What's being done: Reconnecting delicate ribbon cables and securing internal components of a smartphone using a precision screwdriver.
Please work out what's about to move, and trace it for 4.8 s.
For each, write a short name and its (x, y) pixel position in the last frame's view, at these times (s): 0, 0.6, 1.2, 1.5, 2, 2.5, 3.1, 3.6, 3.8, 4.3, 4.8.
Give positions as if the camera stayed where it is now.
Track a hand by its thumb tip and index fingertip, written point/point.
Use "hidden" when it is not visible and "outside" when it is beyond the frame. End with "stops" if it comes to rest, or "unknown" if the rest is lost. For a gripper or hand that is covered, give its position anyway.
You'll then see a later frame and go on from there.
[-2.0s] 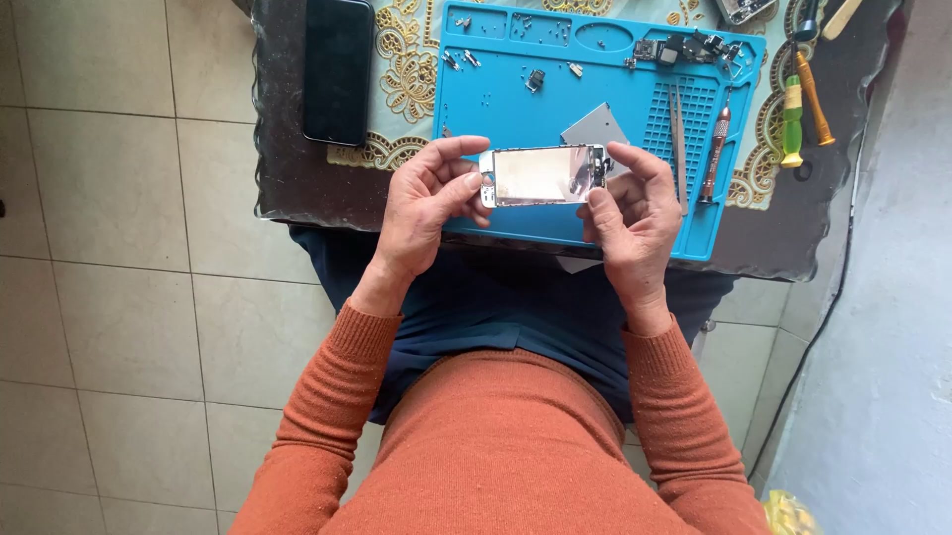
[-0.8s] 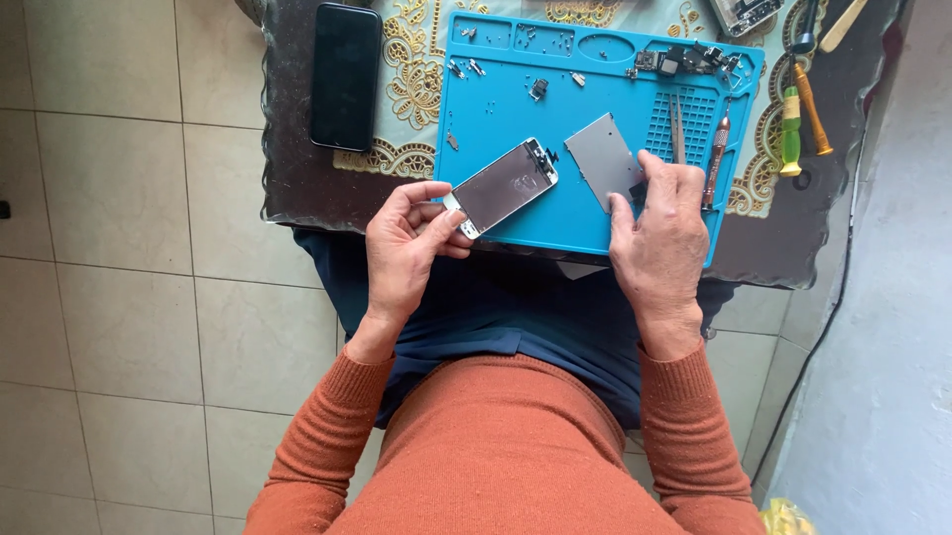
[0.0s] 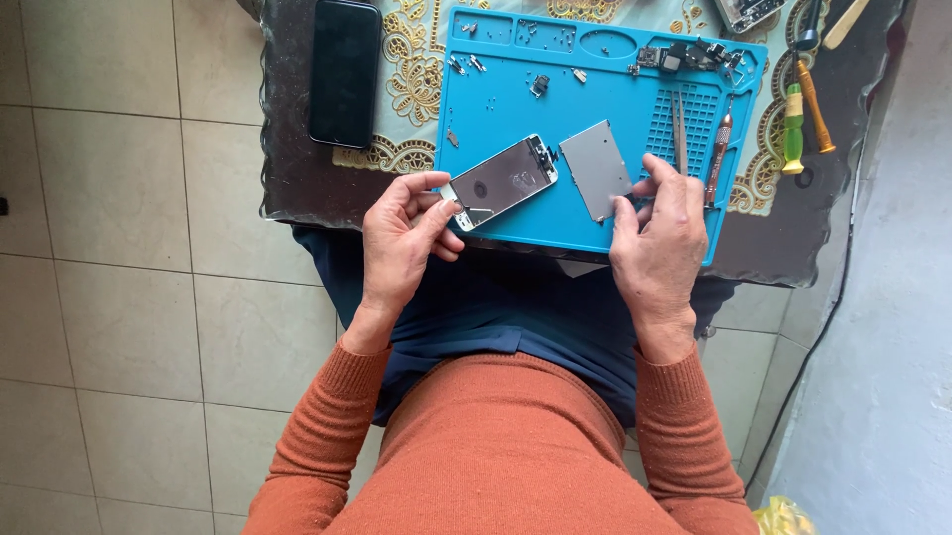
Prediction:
white-framed phone screen assembly: (500, 183) (502, 179) (496, 187) (488, 173) (498, 173) (485, 178) (525, 175) stops
thin metal shield plate: (598, 169) (600, 168) (603, 172) (600, 175) (615, 175) (621, 160) (568, 198) (565, 196) (573, 194) (619, 178) (625, 171)
left hand: (450, 202)/(445, 176) (452, 199)/(447, 172) (452, 206)/(446, 177) (443, 205)/(436, 178) (448, 199)/(442, 172) (443, 215)/(431, 189) (494, 224)/(486, 196) (491, 224)/(486, 197) (491, 225)/(488, 200) (490, 226)/(487, 201) (489, 216)/(489, 191)
right hand: (620, 200)/(643, 157) (608, 203)/(642, 181) (590, 220)/(643, 200) (605, 212)/(643, 203) (654, 203)/(655, 193) (650, 199)/(638, 182) (586, 240)/(588, 228) (581, 239)/(584, 227) (586, 236)/(590, 225) (616, 226)/(618, 220) (624, 215)/(624, 201)

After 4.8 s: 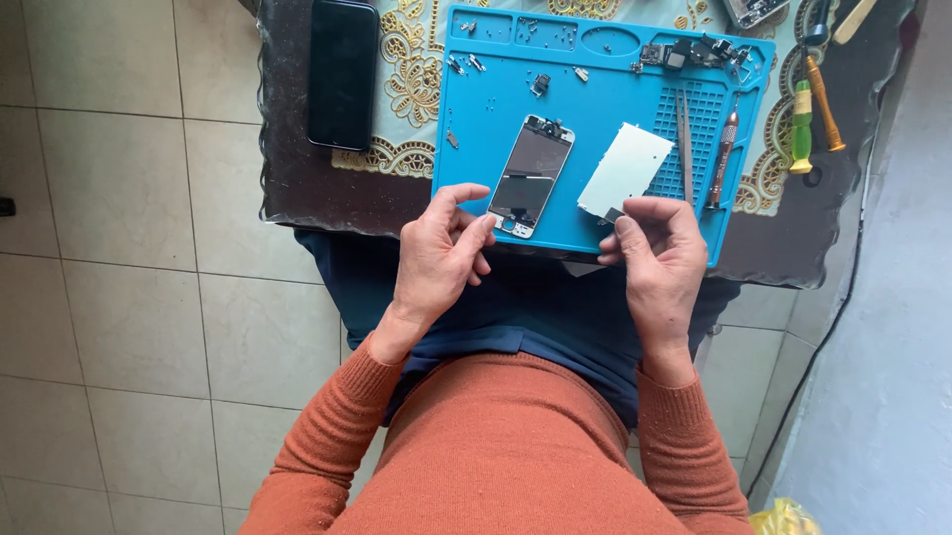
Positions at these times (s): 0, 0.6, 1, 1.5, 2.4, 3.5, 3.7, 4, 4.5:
white-framed phone screen assembly: (531, 177) (530, 199) stops
thin metal shield plate: (625, 172) (635, 178) (641, 181) (638, 182) (608, 240) stops
small black camera module: (540, 85) (540, 85) (537, 92) (533, 96) (535, 102) (559, 111) (559, 116) (557, 127) (557, 146)
left hand: (489, 219)/(489, 193) (522, 89)/(522, 82) (525, 79)/(531, 80) (528, 87)/(525, 93) (508, 146)/(505, 148) (514, 128)/(517, 115) (541, 118)/(537, 106) (545, 133)/(549, 134) (546, 159)/(555, 151)
right hand: (624, 217)/(625, 203) (619, 221)/(622, 212) (611, 226)/(612, 217) (610, 225)/(612, 216) (580, 113)/(577, 103) (567, 113)/(576, 113) (568, 123)/(570, 121) (565, 134)/(567, 133) (559, 160)/(565, 154)

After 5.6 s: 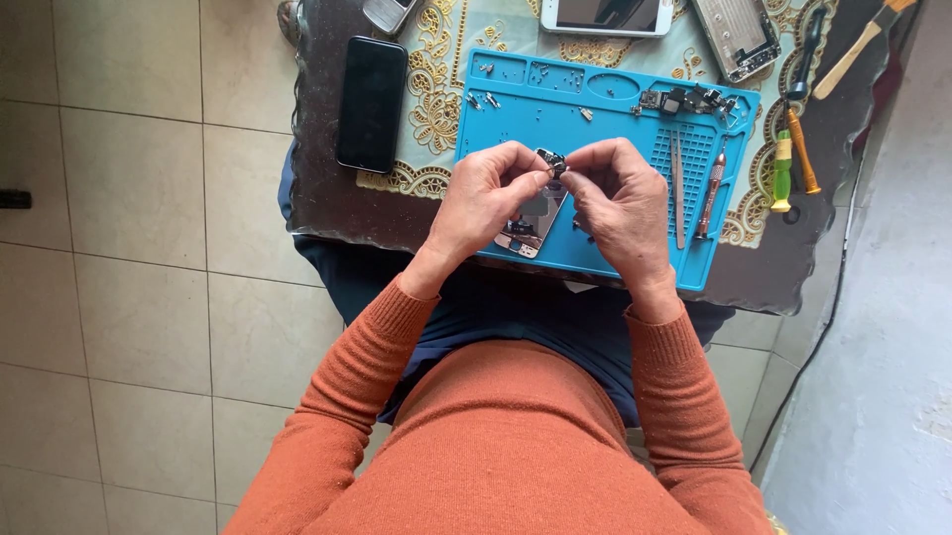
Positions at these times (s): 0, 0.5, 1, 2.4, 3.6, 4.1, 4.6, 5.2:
small black camera module: (556, 169) (550, 179) (549, 179) (554, 175) (560, 183) (563, 177) (564, 170) (575, 143)
left hand: (540, 180)/(550, 176) (539, 181)/(548, 183) (535, 179)/(547, 180) (537, 174)/(541, 186) (542, 193)/(545, 196) (552, 177)/(556, 179) (547, 167)/(553, 172) (561, 138)/(562, 147)
right hand: (565, 180)/(569, 166) (554, 181)/(555, 172) (557, 184)/(560, 176) (569, 177)/(569, 173) (577, 191)/(571, 187) (573, 174)/(565, 179) (579, 168)/(566, 167) (671, 161)/(684, 149)

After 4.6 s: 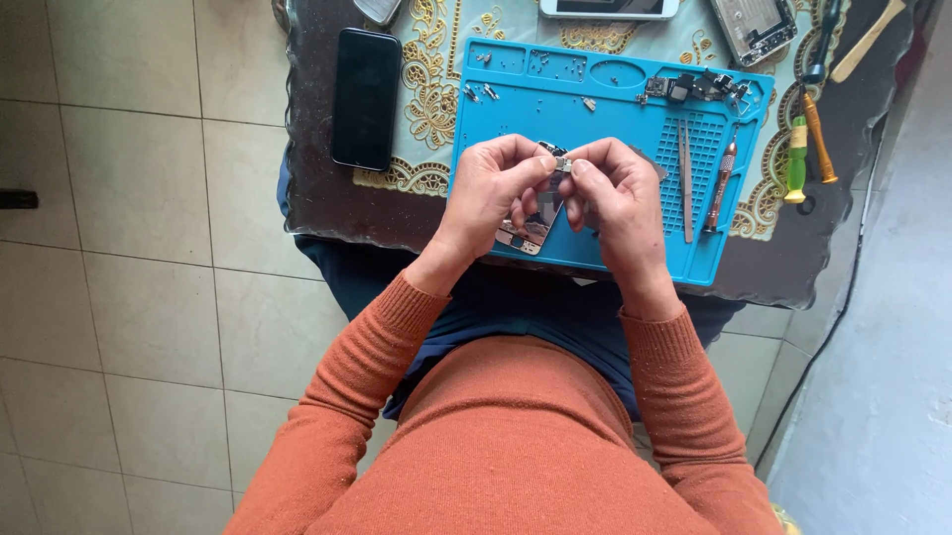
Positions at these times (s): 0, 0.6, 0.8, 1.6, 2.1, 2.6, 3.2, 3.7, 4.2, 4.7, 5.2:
small black camera module: (562, 165) (572, 137) (578, 146) (560, 170) (564, 173) (567, 176) (569, 179) (567, 181) (568, 185) (558, 175) (565, 182)
metal tweezers: (686, 180) (685, 177) (684, 176) (661, 212) (671, 179) (666, 180) (664, 178) (668, 184) (685, 182) (704, 163) (685, 162)
left hand: (546, 162)/(551, 166) (559, 132)/(560, 141) (564, 141)/(564, 150) (547, 165)/(551, 176) (550, 176)/(553, 184) (554, 177)/(557, 185) (557, 177)/(560, 186) (556, 177)/(557, 184) (556, 183)/(559, 189) (551, 187)/(551, 184) (556, 192)/(555, 185)
right hand: (578, 163)/(565, 161) (674, 153)/(687, 140) (674, 174)/(692, 158) (644, 209)/(651, 165) (629, 177)/(606, 169) (623, 177)/(603, 167) (633, 178)/(611, 170) (632, 179)/(610, 172) (636, 172)/(621, 164) (690, 196)/(729, 142) (675, 193)/(693, 156)

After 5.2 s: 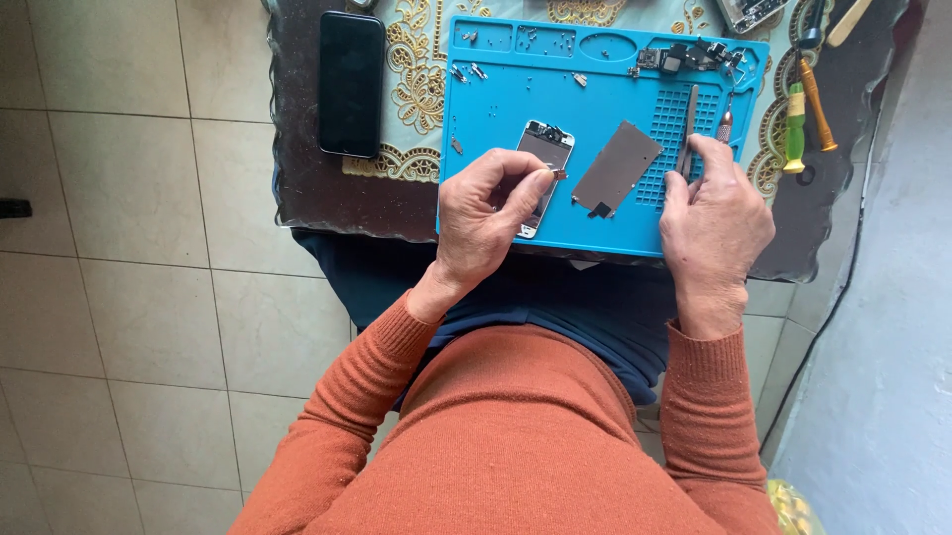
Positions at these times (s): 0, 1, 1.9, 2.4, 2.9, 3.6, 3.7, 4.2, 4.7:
small black camera module: (558, 172) (579, 211) (573, 218) (573, 227) (587, 126) (546, 83) (545, 85) (539, 74) (539, 74)
left hand: (548, 183)/(547, 176) (556, 212)/(559, 199) (559, 221)/(564, 221) (559, 232)/(564, 228) (442, 197)/(442, 190) (451, 203)/(450, 195) (451, 202)/(450, 196) (450, 197)/(451, 191) (478, 197)/(474, 183)
right hand: (676, 176)/(694, 136) (589, 206)/(583, 216) (579, 229)/(589, 201) (571, 232)/(572, 216) (587, 133)/(594, 117) (552, 84)/(555, 79) (551, 86)/(554, 81) (600, 73)/(596, 65) (595, 188)/(593, 186)

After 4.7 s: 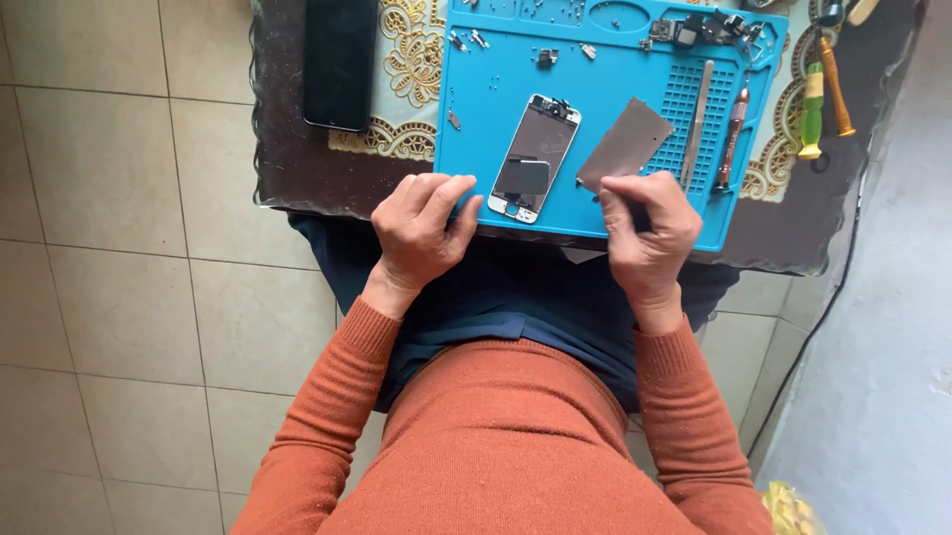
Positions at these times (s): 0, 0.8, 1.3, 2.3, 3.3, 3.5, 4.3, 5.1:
left hand: (478, 191)/(474, 176) (526, 208)/(513, 198) (385, 162)/(373, 145) (583, 416)/(598, 396) (527, 132)/(534, 103) (545, 110)/(541, 105) (496, 137)/(492, 80) (504, 126)/(520, 82)
right hand: (601, 183)/(599, 181) (589, 184)/(587, 185) (590, 185)/(587, 184) (560, 316)/(539, 307) (570, 249)/(573, 245) (563, 245)/(562, 233) (614, 194)/(618, 180) (633, 170)/(656, 139)

